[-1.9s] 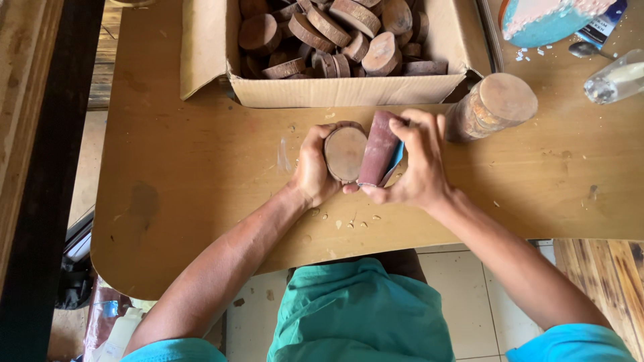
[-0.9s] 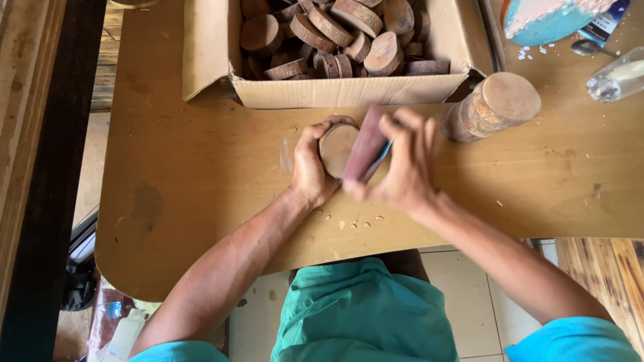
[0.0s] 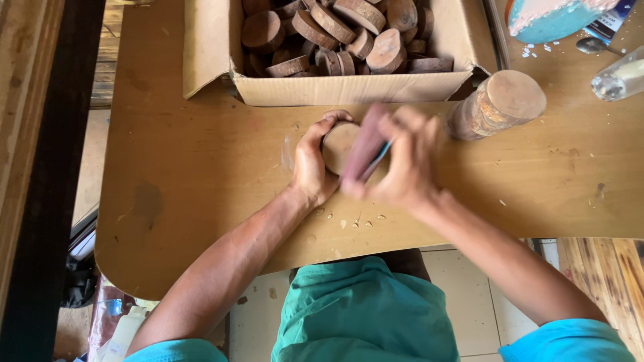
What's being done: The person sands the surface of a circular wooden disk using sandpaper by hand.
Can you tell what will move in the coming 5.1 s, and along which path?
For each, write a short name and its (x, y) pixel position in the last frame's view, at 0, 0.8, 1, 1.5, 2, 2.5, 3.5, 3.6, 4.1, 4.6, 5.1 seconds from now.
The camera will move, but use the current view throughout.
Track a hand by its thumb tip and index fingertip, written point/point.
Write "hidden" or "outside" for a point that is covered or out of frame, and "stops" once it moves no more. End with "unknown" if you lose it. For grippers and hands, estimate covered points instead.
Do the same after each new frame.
maroon sandpaper roll: (367, 146) (380, 130) (352, 190) (358, 173) (360, 150) (362, 149) (349, 148) (339, 167) (340, 146) (337, 155) (343, 171)
right hand: (346, 191)/(382, 124) (354, 173)/(392, 110) (347, 229)/(355, 163) (350, 210)/(365, 146) (343, 187)/(368, 123) (348, 192)/(365, 121) (332, 186)/(350, 116) (329, 206)/(338, 138) (317, 194)/(338, 115) (322, 202)/(336, 123) (333, 215)/(345, 147)

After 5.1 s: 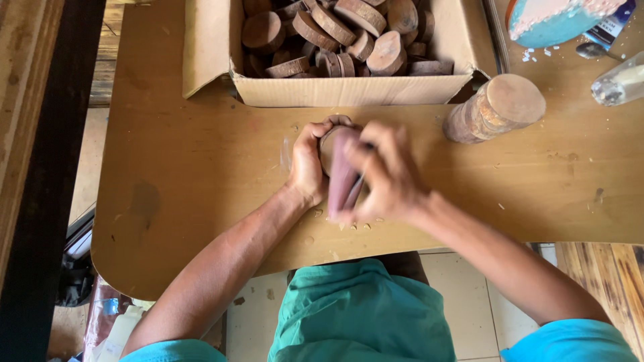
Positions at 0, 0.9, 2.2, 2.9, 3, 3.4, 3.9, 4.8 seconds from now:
maroon sandpaper roll: (344, 174) (359, 186) (367, 134) (354, 139) (368, 111) (352, 122) (370, 104) (372, 129)
right hand: (333, 218)/(347, 150) (345, 217)/(361, 164) (339, 152)/(372, 104) (329, 171)/(355, 110) (341, 138)/(376, 83) (325, 146)/(361, 89) (342, 129)/(383, 75) (344, 154)/(380, 100)

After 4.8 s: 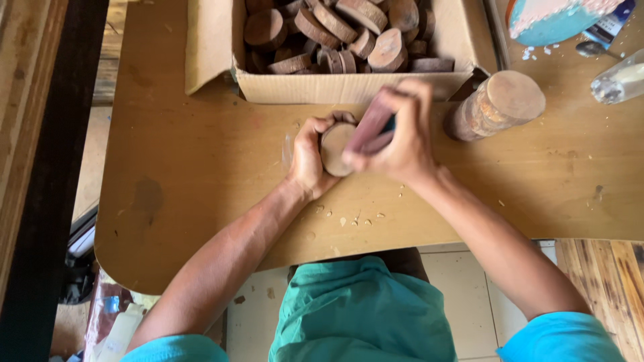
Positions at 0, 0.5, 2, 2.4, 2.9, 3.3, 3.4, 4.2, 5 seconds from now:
round wooden disk: (341, 149) (342, 151) (342, 151) (344, 149) (342, 146) (352, 133) (352, 127) (373, 149) (378, 158)
maroon sandpaper roll: (372, 126) (375, 117) (362, 128) (398, 106) (400, 122) (437, 102) (435, 104) (397, 122) (387, 144)
left hand: (331, 123)/(351, 119) (331, 123)/(353, 119) (332, 122)/(353, 121) (329, 116)/(351, 118) (330, 116)/(346, 111) (324, 99)/(344, 111) (337, 102)/(347, 112) (393, 182)/(369, 118) (386, 193)/(378, 119)
right hand: (344, 151)/(380, 96) (347, 141)/(386, 87) (335, 158)/(363, 97) (386, 139)/(412, 72) (447, 114)/(395, 92) (501, 83)/(417, 72) (501, 88)/(417, 74) (387, 154)/(398, 86) (368, 180)/(382, 115)

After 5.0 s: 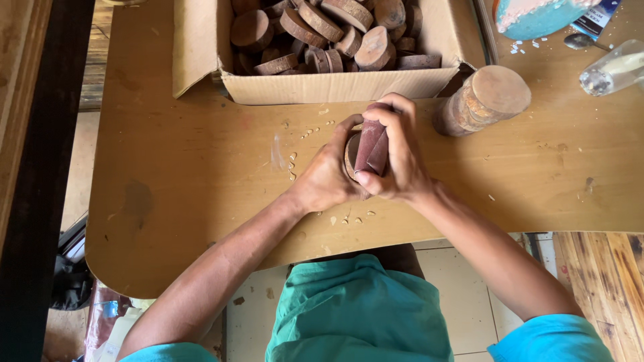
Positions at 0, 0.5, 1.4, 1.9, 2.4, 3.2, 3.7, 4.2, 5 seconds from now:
maroon sandpaper roll: (373, 143) (378, 137) (372, 162) (371, 159) (374, 146) (363, 172) (367, 140) (380, 130) (370, 161)
left hand: (375, 191)/(365, 118) (380, 203)/(379, 132) (370, 199)/(370, 141) (369, 199)/(373, 136) (369, 197)/(372, 133) (362, 199)/(369, 139) (367, 197)/(366, 140) (366, 199)/(371, 136) (365, 193)/(370, 129)
right hand: (356, 179)/(368, 114) (376, 181)/(378, 102) (355, 198)/(361, 140) (352, 185)/(366, 140) (358, 165)/(372, 126) (344, 201)/(358, 155) (350, 161)/(364, 123) (363, 152)/(380, 115) (356, 205)/(361, 146)

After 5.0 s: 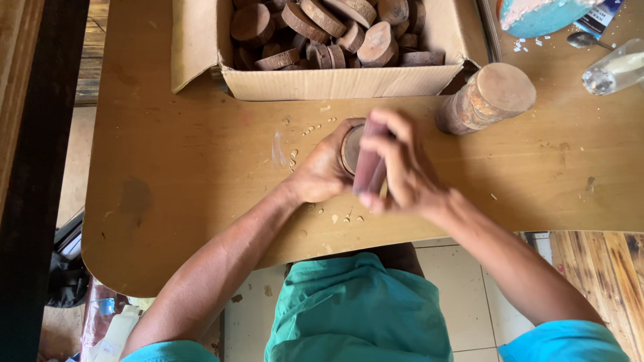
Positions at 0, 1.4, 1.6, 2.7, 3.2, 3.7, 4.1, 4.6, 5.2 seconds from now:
maroon sandpaper roll: (372, 158) (378, 110) (355, 148) (375, 122) (376, 130) (355, 152) (364, 135) (364, 146) (366, 159)
left hand: (367, 191)/(373, 126) (372, 190)/(373, 129) (367, 194)/(369, 131) (367, 189)/(370, 126) (367, 190)/(366, 128) (362, 178)/(361, 123) (367, 184)/(363, 121) stops
right hand: (358, 203)/(364, 143) (358, 133)/(375, 88) (339, 179)/(351, 124) (356, 146)/(374, 102) (357, 145)/(373, 106) (335, 171)/(355, 129) (344, 142)/(364, 112) (341, 158)/(360, 128) (345, 177)/(361, 139)

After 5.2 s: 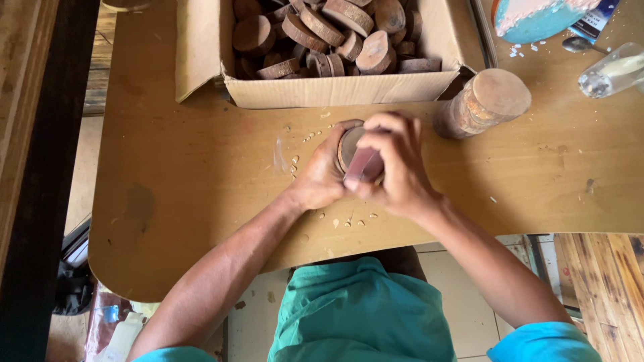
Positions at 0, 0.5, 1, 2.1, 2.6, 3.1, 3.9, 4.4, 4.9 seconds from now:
maroon sandpaper roll: (365, 164) (358, 170) (359, 171) (375, 128) (380, 131) (375, 119) (386, 127) (383, 121) (372, 124)
right hand: (345, 182)/(360, 145) (335, 193)/(352, 153) (341, 199)/(354, 153) (361, 140)/(371, 111) (364, 143)/(377, 112) (361, 130)/(374, 102) (370, 137)/(384, 111) (359, 131)/(380, 110) (363, 138)/(372, 108)

